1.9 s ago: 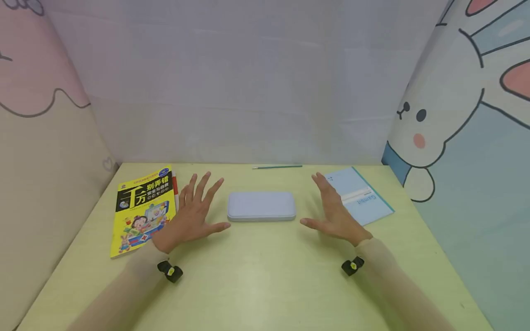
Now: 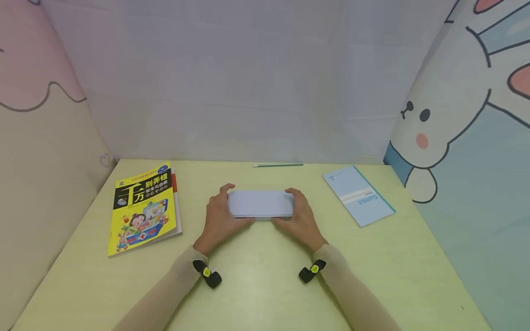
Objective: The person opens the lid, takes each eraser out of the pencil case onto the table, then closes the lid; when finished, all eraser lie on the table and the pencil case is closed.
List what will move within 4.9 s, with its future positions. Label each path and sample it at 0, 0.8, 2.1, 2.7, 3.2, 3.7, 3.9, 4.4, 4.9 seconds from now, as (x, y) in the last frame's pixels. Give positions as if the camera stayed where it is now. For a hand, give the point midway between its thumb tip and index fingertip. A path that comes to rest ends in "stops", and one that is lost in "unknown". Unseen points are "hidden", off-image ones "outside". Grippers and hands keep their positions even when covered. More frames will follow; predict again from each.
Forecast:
pale blue pencil case: (261, 204) (262, 204) (261, 194) stops
dark pink eraser: hidden hidden (272, 196) (272, 196) (272, 196) (272, 196) (272, 194) (273, 195) (295, 183)
right hand: (278, 204) (279, 199) (285, 161) (289, 173) (291, 181) (279, 194) (278, 195) (278, 192) (299, 180)

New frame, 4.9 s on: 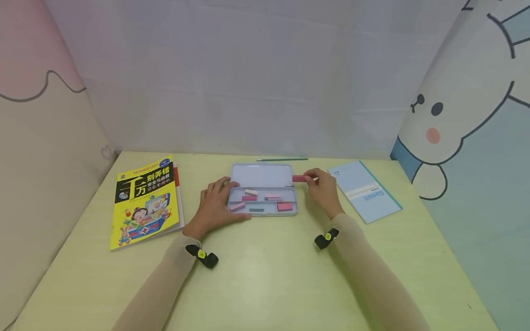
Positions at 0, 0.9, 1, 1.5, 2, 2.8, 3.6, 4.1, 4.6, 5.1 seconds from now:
pale pink eraser: (272, 195) (272, 195) (272, 195) (272, 195) (272, 195) (272, 196) (272, 195) (272, 194) (271, 193) (282, 184)
right hand: (304, 176) (306, 179) (306, 179) (304, 177) (281, 190) (275, 195) (275, 190) (274, 193) (274, 189) (286, 179)

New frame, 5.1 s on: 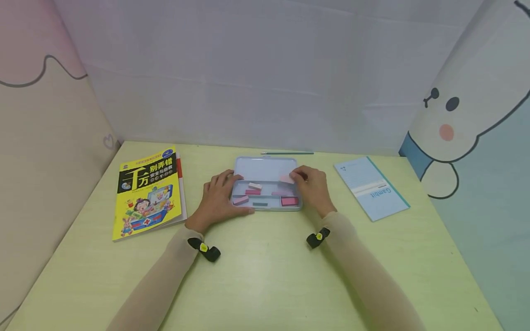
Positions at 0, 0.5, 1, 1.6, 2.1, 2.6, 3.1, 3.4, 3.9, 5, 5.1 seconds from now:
pale pink eraser: (287, 179) (319, 172) (325, 177) stops
purple eraser: (278, 194) (278, 194) (278, 194) (278, 194) (278, 194) (278, 194) (278, 194) (279, 192) (278, 192) (311, 186) (312, 187)
right hand: (290, 174) (322, 168) (329, 170) (323, 167) (306, 174) (287, 189) (282, 192) (282, 191) (281, 191) (316, 183) (315, 184)

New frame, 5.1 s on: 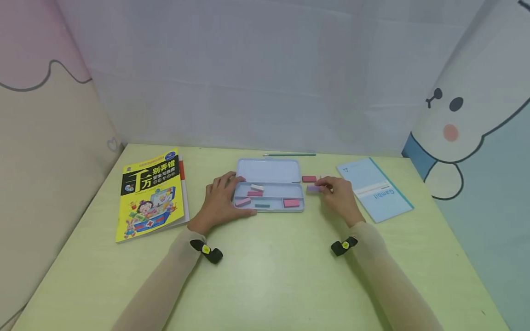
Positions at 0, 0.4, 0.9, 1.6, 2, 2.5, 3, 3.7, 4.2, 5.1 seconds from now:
pink eraser: (243, 201) (243, 201) (243, 201) (243, 201) (243, 201) (243, 201) (243, 201) (242, 201) (242, 201) (274, 185)
right hand: (318, 186) (315, 187) (314, 187) (312, 184) (298, 182) (266, 192) (248, 199) (245, 200) (245, 200) (277, 183)

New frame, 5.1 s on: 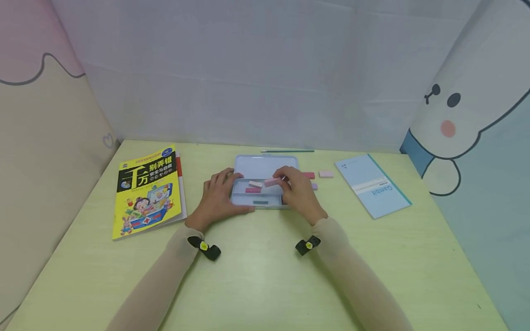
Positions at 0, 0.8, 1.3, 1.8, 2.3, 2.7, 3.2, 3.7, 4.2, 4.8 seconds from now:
pink eraser: (272, 182) (300, 182) (320, 181) (326, 185) stops
right hand: (275, 180) (304, 177) (324, 176) (326, 181) (329, 181) (330, 181) (318, 173) (289, 175) (272, 184) (259, 185)

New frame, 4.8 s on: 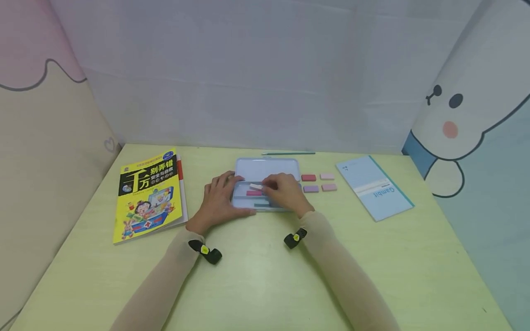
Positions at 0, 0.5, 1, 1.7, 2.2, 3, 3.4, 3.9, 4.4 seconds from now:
white eraser: (256, 187) (256, 186) (263, 185) (292, 188) (307, 191) (311, 197) stops
right hand: (260, 187) (258, 188) (267, 186) (297, 188) (312, 191) (316, 197) (316, 195) (311, 192) (296, 190)

